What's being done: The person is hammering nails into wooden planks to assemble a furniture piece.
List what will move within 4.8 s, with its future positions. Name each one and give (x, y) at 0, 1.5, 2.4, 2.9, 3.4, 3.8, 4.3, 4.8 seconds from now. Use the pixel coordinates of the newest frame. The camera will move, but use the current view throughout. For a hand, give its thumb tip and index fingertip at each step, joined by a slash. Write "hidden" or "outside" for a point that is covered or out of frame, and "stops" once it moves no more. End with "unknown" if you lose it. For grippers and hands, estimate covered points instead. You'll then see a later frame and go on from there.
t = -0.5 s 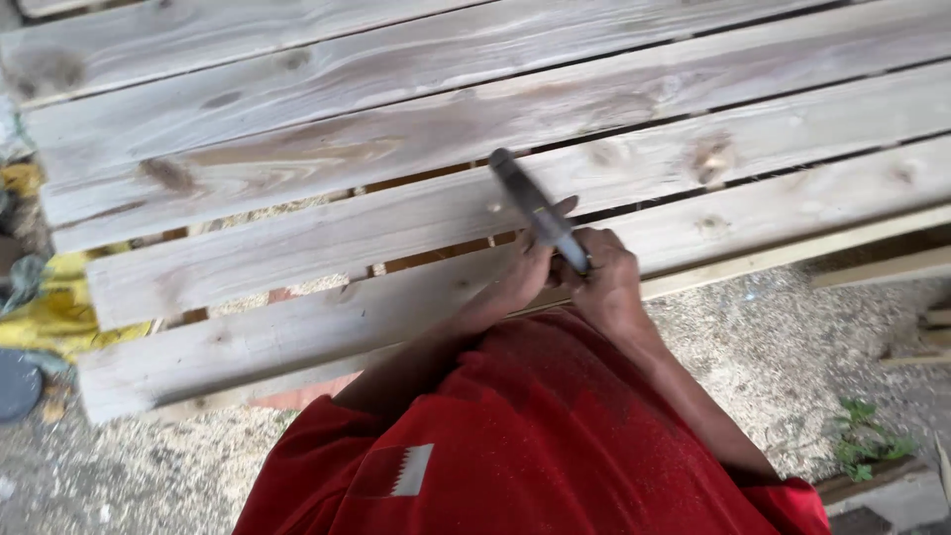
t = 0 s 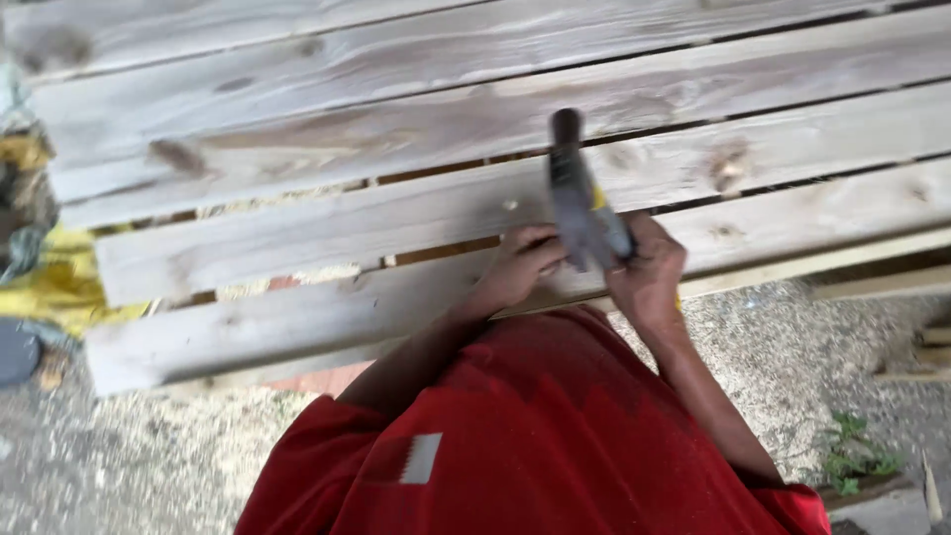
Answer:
claw hammer with yellow and grey handle: (602, 218) (593, 171) (572, 174) (562, 185) (603, 134) (630, 117) (590, 65) (566, 96)
left hand: (569, 248)/(578, 254) (538, 163)/(559, 152) (539, 204)/(535, 222) (531, 224)/(532, 237) (496, 135)/(504, 135) (505, 67)/(500, 70) (510, 69)/(502, 68) (508, 75)/(499, 76)
right hand: (602, 239)/(615, 240) (569, 209)/(587, 186) (576, 207)/(587, 177) (567, 213)/(571, 190) (593, 174)/(594, 158) (613, 167)/(622, 150) (590, 131)/(603, 65) (580, 156)/(589, 104)

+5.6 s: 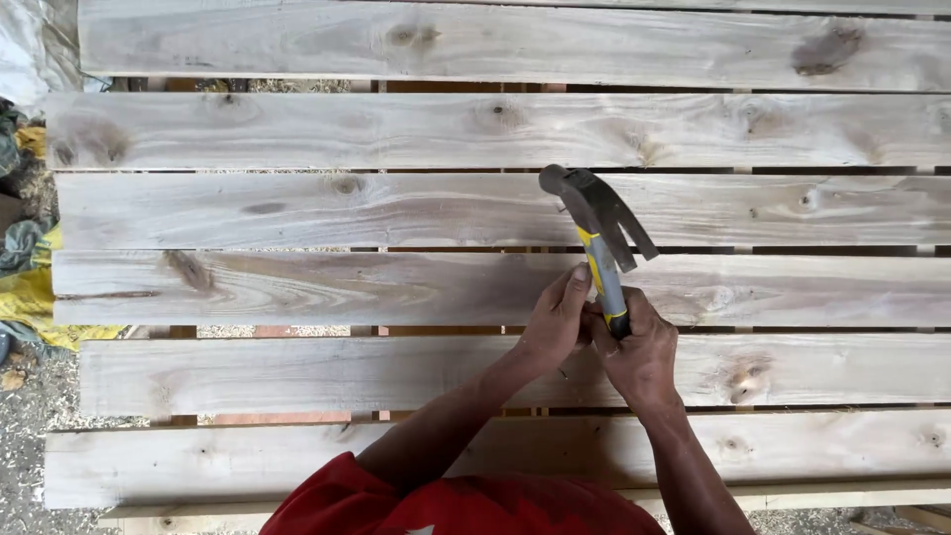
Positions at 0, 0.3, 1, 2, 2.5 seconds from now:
claw hammer with yellow and grey handle: (602, 267) (650, 242) (700, 189) (633, 155) (597, 233)
left hand: (584, 269)/(608, 275) (577, 260)/(604, 294) (564, 94)/(559, 94) (551, 103)/(552, 100) (569, 251)/(579, 229)
right hand: (594, 316)/(608, 298) (615, 283)/(639, 278) (669, 235)/(709, 193) (615, 210)/(659, 156) (579, 278)/(599, 266)

